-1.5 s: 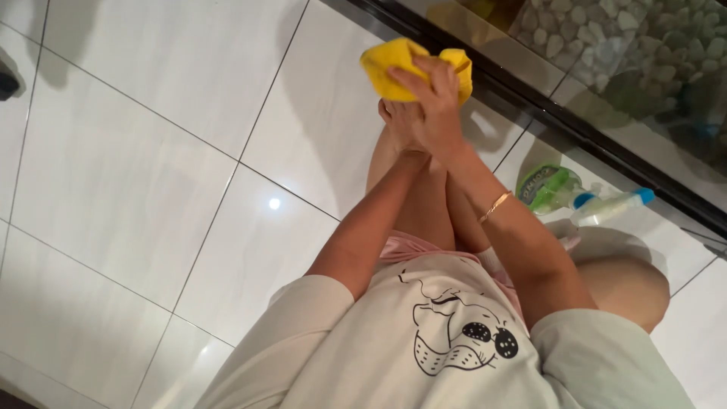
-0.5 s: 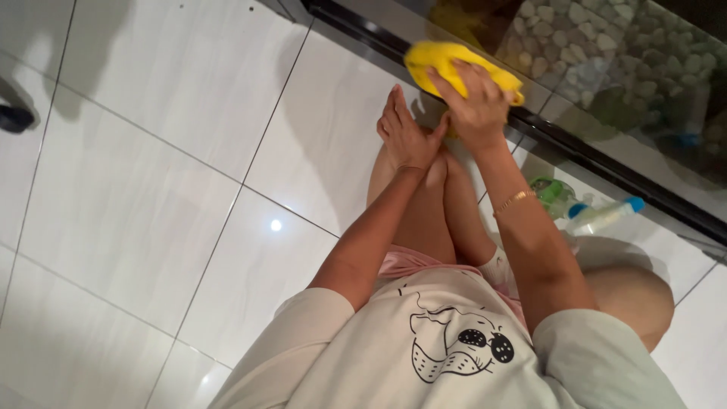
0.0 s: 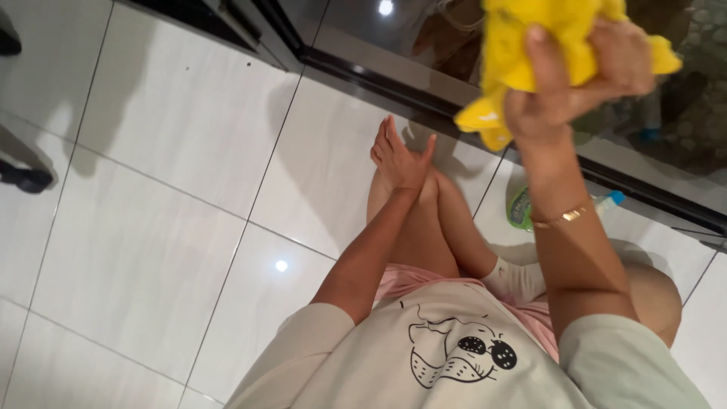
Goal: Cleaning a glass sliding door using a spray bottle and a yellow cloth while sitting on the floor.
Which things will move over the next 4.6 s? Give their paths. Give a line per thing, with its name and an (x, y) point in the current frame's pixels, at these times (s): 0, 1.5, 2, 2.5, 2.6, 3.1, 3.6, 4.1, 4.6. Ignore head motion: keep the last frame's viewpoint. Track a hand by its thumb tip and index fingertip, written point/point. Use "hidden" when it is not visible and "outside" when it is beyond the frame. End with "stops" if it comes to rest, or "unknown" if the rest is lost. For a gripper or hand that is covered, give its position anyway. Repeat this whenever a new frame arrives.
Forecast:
yellow cloth: (540, 51) (446, 127) (404, 107) (443, 134) (486, 126) outside (632, 109) (625, 143) (680, 206)
green spray bottle with white and blue nozzle: (532, 208) (532, 208) (532, 208) (532, 208) (532, 208) (532, 208) (571, 151) (575, 151) (641, 162)
left hand: (434, 136)/(388, 116) (420, 140)/(385, 117) (408, 130)/(375, 114) (407, 124)/(376, 109) (405, 122)/(377, 108) (494, 171)/(494, 140) (533, 182)/(539, 139) (534, 165)/(530, 142) (578, 171)/(574, 152)
right hand: (518, 68)/(529, 40) (438, 138)/(431, 112) (392, 112)/(378, 91) (459, 137)/(456, 107) (511, 139)/(509, 97) outside (579, 104)/(580, 107) (597, 156)/(583, 135) outside

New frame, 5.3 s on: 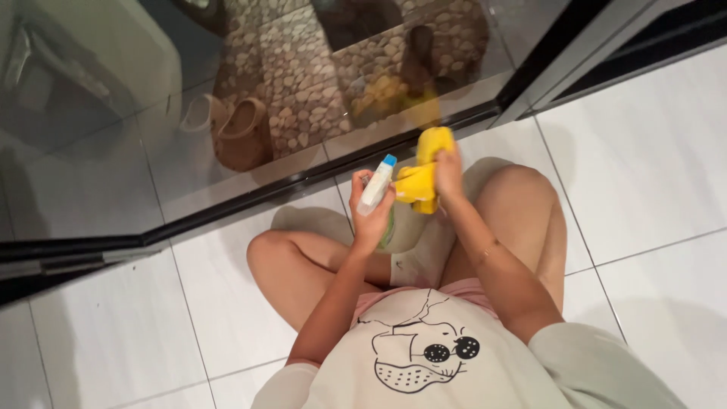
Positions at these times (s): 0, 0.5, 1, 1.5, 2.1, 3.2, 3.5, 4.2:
yellow cloth: (425, 170) (632, 10) (546, 61) (495, 112) outside (450, 126) (478, 98) (450, 146)
green spray bottle with white and blue nozzle: (377, 193) (476, 142) (482, 120) (483, 117) (483, 109) (459, 122) (441, 121) (432, 124)
left hand: (393, 185)/(377, 178) (481, 146)/(462, 135) (482, 139)/(466, 129) (481, 137)/(466, 126) (483, 128)/(467, 117) (459, 139)/(445, 129) (443, 137)/(429, 127) (435, 141)/(421, 133)
right hand: (446, 152)/(447, 145) outside (540, 59)/(568, 55) (536, 85)/(529, 84) outside (477, 118)/(468, 119) (516, 70)/(504, 68) (481, 120)/(472, 118)

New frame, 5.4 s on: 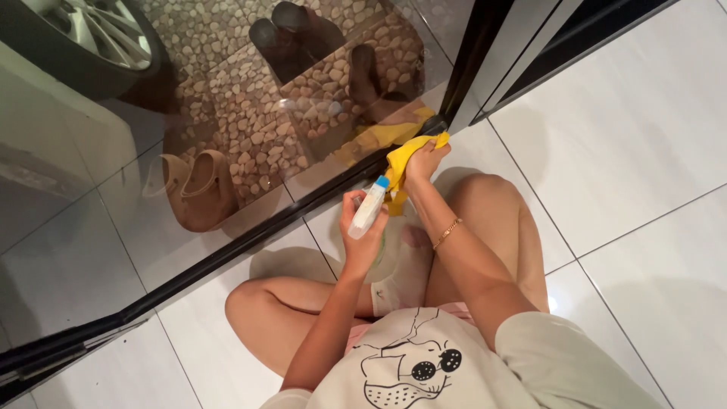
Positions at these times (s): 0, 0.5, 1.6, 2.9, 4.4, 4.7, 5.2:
yellow cloth: (407, 159) (418, 164) (383, 186) (339, 219) (409, 182) (431, 191) (430, 193)
green spray bottle with white and blue nozzle: (368, 211) (366, 215) (350, 235) (285, 280) (341, 257) (343, 253) (351, 257)
left hand: (385, 205)/(369, 199) (384, 210)/(369, 204) (366, 230)/(350, 224) (296, 267)/(273, 271) (355, 251)/(333, 241) (356, 250)/(335, 241) (362, 254)/(343, 244)
right hand: (433, 139)/(436, 136) (427, 140)/(424, 138) (388, 181)/(392, 166) (342, 219)/(329, 200) (416, 166)/(438, 149) (438, 159)/(443, 150) (438, 160)/(454, 149)

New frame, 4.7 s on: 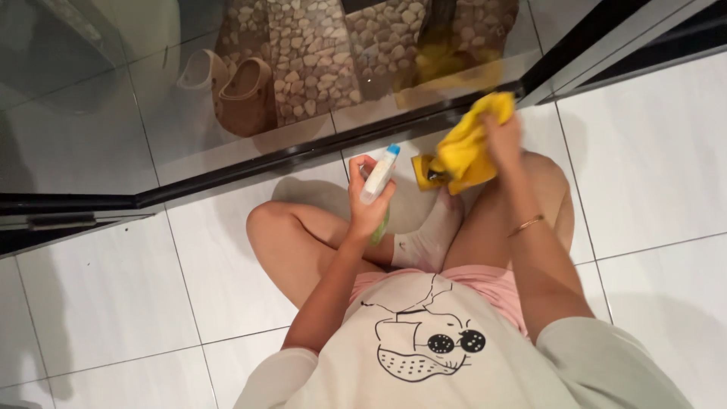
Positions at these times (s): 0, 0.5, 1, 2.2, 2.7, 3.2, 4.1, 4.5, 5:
yellow cloth: (468, 148) (466, 150) (442, 152) (389, 136) (389, 135) (398, 129) (379, 142) (382, 152) (398, 132)
green spray bottle with white and blue nozzle: (378, 182) (387, 187) (372, 192) (345, 192) (347, 188) stops
left hand: (392, 182)/(374, 167) (398, 187)/(382, 172) (387, 189)/(368, 175) (359, 187)/(338, 175) (361, 185)/(339, 173) stops
right hand: (486, 115)/(492, 107) (485, 116)/(504, 108) (447, 129)/(470, 111) (394, 124)/(419, 48) (393, 131)/(412, 49) (403, 126)/(429, 46) (385, 139)/(394, 65) (385, 144)/(394, 76) (402, 127)/(412, 68)

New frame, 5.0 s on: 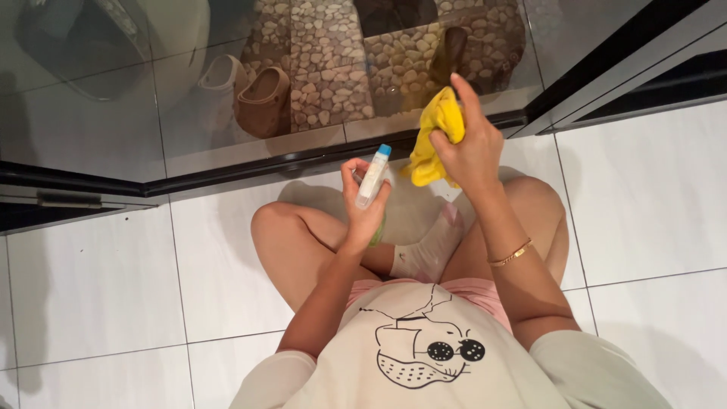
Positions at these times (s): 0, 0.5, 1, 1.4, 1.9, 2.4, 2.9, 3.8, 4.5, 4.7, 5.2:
yellow cloth: (435, 134) (426, 147) (435, 160) (437, 164) (424, 134) (422, 140) (423, 145) (417, 177) (418, 174) (417, 173) (438, 149)
right hand: (438, 131)/(458, 74) (430, 141)/(439, 89) (432, 151)/(444, 94) (435, 151)/(446, 101) (429, 137)/(458, 60) (424, 138)/(461, 61) (426, 142)/(461, 65) (413, 169)/(435, 105) (417, 163)/(434, 107) (416, 161)/(432, 105) (447, 142)/(468, 98)

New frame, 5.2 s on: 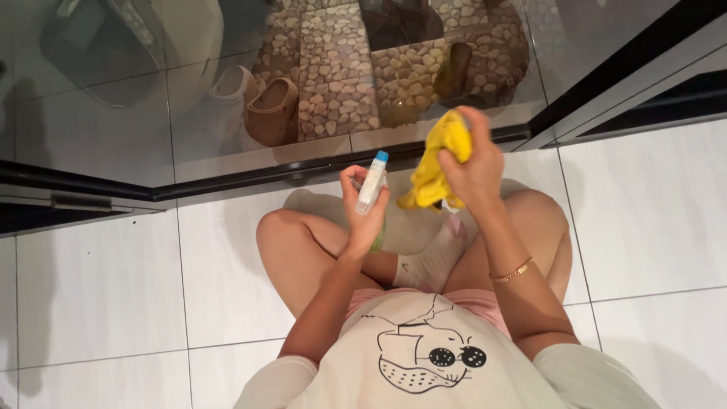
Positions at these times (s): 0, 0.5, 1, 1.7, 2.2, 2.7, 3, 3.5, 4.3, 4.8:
yellow cloth: (440, 157) (438, 124) (431, 164) (408, 165) (404, 178) (417, 175) (431, 167) (491, 162) (455, 171) (409, 185)
green spray bottle with white and blue nozzle: (371, 190) (361, 193) (353, 194) (340, 205) (347, 208) (363, 206) (374, 205) (395, 203) (371, 203) (344, 209)
left hand: (386, 186)/(367, 174) (375, 188)/(355, 177) (368, 188)/(347, 178) (355, 199)/(331, 188) (363, 202)/(340, 191) (377, 202)/(356, 189) (389, 201)/(370, 188) (409, 200)/(391, 187) (386, 199)/(367, 188) (359, 203)/(337, 193)
right hand: (448, 150)/(467, 108) (413, 128)/(430, 112) (399, 180)/(382, 165) (358, 184)/(351, 162) (348, 193)/(344, 174) (381, 192)/(377, 178) (406, 182)/(395, 169) (486, 181)/(467, 158) (408, 186)/(395, 166) (356, 199)/(352, 184)

